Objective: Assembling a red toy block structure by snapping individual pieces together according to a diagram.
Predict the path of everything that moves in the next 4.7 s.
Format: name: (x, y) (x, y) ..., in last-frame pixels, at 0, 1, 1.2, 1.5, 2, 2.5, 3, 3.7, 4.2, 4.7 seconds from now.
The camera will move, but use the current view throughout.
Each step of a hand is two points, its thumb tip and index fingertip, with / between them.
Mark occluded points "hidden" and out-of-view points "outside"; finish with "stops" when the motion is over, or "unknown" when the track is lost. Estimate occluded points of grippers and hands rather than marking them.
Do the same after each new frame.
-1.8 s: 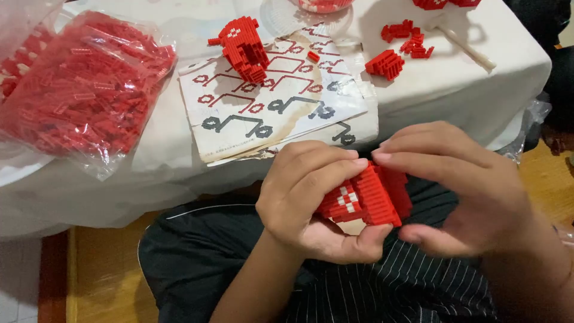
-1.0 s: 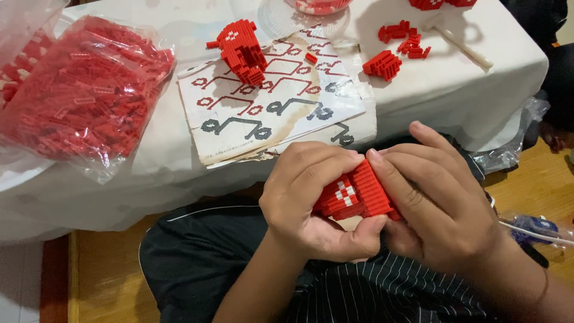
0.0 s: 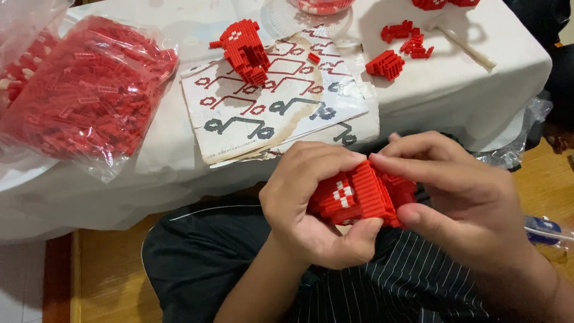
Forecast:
large red block assembly with white flowers: (361, 196) (386, 233) (388, 235) (390, 239) (392, 240) (394, 241) (372, 198) stops
small flat red block section: hidden hidden hidden hidden hidden (436, 172) (391, 175) (392, 182) (389, 187) (390, 189)
left hand: (375, 213)/(360, 158) (387, 186)/(382, 213) (385, 188)/(404, 203) (388, 195)/(406, 207) (394, 195)/(409, 208) (394, 208)/(411, 197) (397, 210)/(374, 166) (414, 211)/(372, 158) (413, 214)/(370, 154) (412, 209)/(369, 153)
right hand: (401, 210)/(383, 159) (402, 215)/(398, 186) (403, 218)/(398, 187) (409, 221)/(405, 195) (410, 224)/(409, 195) (456, 164)/(414, 166) (389, 182)/(407, 173) (404, 191)/(400, 174) (404, 200)/(395, 177) (404, 204)/(397, 182)

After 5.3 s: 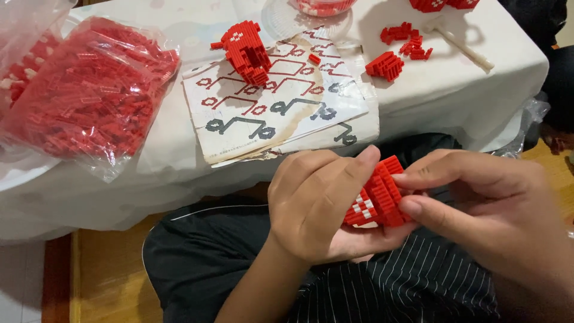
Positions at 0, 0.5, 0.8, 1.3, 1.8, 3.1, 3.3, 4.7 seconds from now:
large red block assembly with white flowers: (373, 199) (355, 211) (355, 215) (357, 212) (366, 212) (370, 203) (368, 205) (361, 231)
small flat red block section: (391, 188) (391, 229) (395, 231) (389, 220) (386, 208) (387, 188) (386, 189) hidden
left hand: (413, 212)/(369, 155) (374, 286)/(380, 296) (389, 285)/(395, 301) (402, 253)/(379, 273) (419, 233)/(363, 192) (343, 172)/(358, 134) (362, 164)/(359, 137) (363, 265)/(358, 163)
right hand: (405, 205)/(400, 186) (403, 260)/(400, 231) (407, 264)/(405, 230) (405, 244)/(400, 211) (403, 223)/(396, 197) (399, 208)/(396, 178) (400, 207)/(393, 181) (405, 292)/(368, 168)

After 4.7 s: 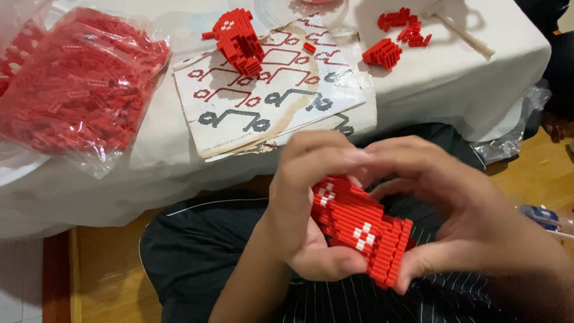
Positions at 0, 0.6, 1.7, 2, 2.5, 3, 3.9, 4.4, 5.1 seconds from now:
large red block assembly with white flowers: (359, 228) (357, 204) (417, 207) (419, 223) (423, 226) (424, 208) (426, 179) (410, 193) (408, 180)
left hand: (360, 265)/(354, 157) (272, 204)/(318, 162) (398, 300)/(419, 231) outside/(423, 252) (412, 310)/(427, 261) (430, 278)/(434, 194) (422, 306)/(378, 111) (412, 262)/(387, 138) (399, 286)/(356, 95)
right hand: (405, 289)/(366, 162) (385, 260)/(377, 207) (433, 308)/(451, 117) (425, 313)/(415, 161) (429, 315)/(422, 173) (470, 276)/(414, 130) (467, 226)/(441, 102) (437, 250)/(407, 117) (419, 240)/(415, 117)

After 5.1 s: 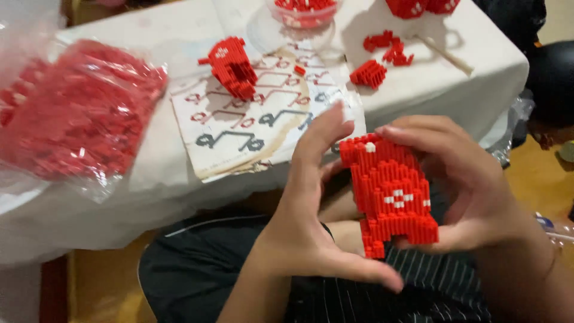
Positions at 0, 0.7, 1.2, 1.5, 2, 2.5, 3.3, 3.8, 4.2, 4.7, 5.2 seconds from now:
large red block assembly with white flowers: (389, 193) (292, 144) (283, 141) (291, 144) (298, 148) (307, 146) (315, 184) (309, 152) (310, 155) (345, 106) (360, 69)
wedge-shaped red block section: (368, 74) (364, 75) (342, 162) (344, 167) (343, 167) (348, 170) (354, 227) (349, 177) hidden hidden hidden
left hand: (383, 296)/(335, 118) (309, 146)/(265, 108) (307, 152)/(257, 113) (310, 150)/(266, 115) (319, 152)/(272, 118) (328, 170)/(281, 113) (325, 249)/(278, 125) (325, 190)/(281, 106) (312, 142)/(288, 115) (280, 126)/(246, 99) (229, 63)/(198, 51)
right hand: (404, 250)/(392, 135) (348, 81)/(358, 56) (355, 168)/(349, 149) (358, 176)/(350, 153) (357, 183)/(359, 157) (357, 196)/(365, 165) (350, 259)/(413, 208) (349, 217)/(378, 145) (355, 146)/(331, 126) (358, 99)/(347, 95) (382, 52)/(344, 68)

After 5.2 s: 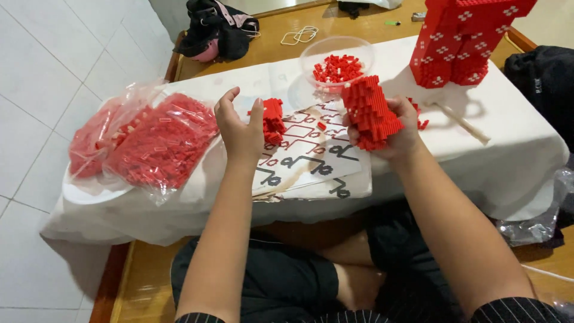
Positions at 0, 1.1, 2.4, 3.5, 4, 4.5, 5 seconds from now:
large red block assembly with white flowers: (370, 112) (358, 99) (350, 100) (342, 100) stops
smaller red block assembly with white flower: (271, 121) (267, 102) (312, 117) (306, 110) stops
left hand: (259, 101)/(238, 91) (277, 100)/(250, 85) (319, 113)/(304, 110) (297, 100)/(299, 85) (299, 98)/(298, 88) (296, 96)/(295, 87) (291, 95)/(295, 89)
right hand: (390, 99)/(355, 110) (374, 69)/(349, 89) (362, 74)/(348, 79) (368, 82)/(343, 75) (367, 75)/(341, 76) (353, 79)/(339, 76) (352, 77)/(339, 79)

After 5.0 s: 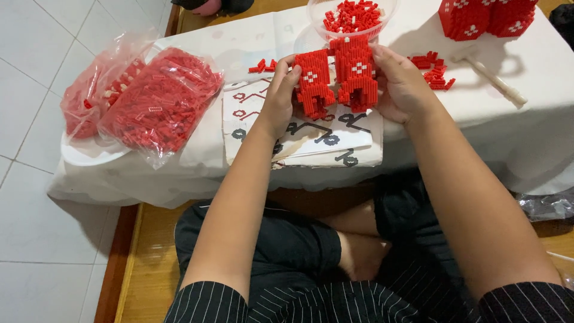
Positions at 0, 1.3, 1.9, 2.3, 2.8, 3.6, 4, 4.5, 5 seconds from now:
large red block assembly with white flowers: (354, 74) (359, 69) (359, 72) (358, 72) (358, 72) (357, 72) (356, 73) (355, 67) (356, 50)
smaller red block assembly with white flower: (314, 83) (310, 77) (312, 79) (312, 79) (313, 80) (313, 81) (314, 81) (305, 78) (301, 67)
left hand: (299, 66)/(306, 61) (302, 69)/(297, 40) (303, 69)/(296, 38) (304, 71)/(296, 39) (302, 68)/(297, 38) (303, 71)/(298, 39) (304, 72)/(301, 41) (290, 60)/(298, 66) (289, 43)/(306, 71)
right hand: (369, 48)/(355, 50) (377, 45)/(360, 52) (377, 47)/(359, 51) (376, 46)/(360, 51) (376, 48)/(358, 49) (376, 45)/(360, 51) (370, 55)/(359, 50) (377, 44)/(358, 52) (380, 32)/(364, 60)

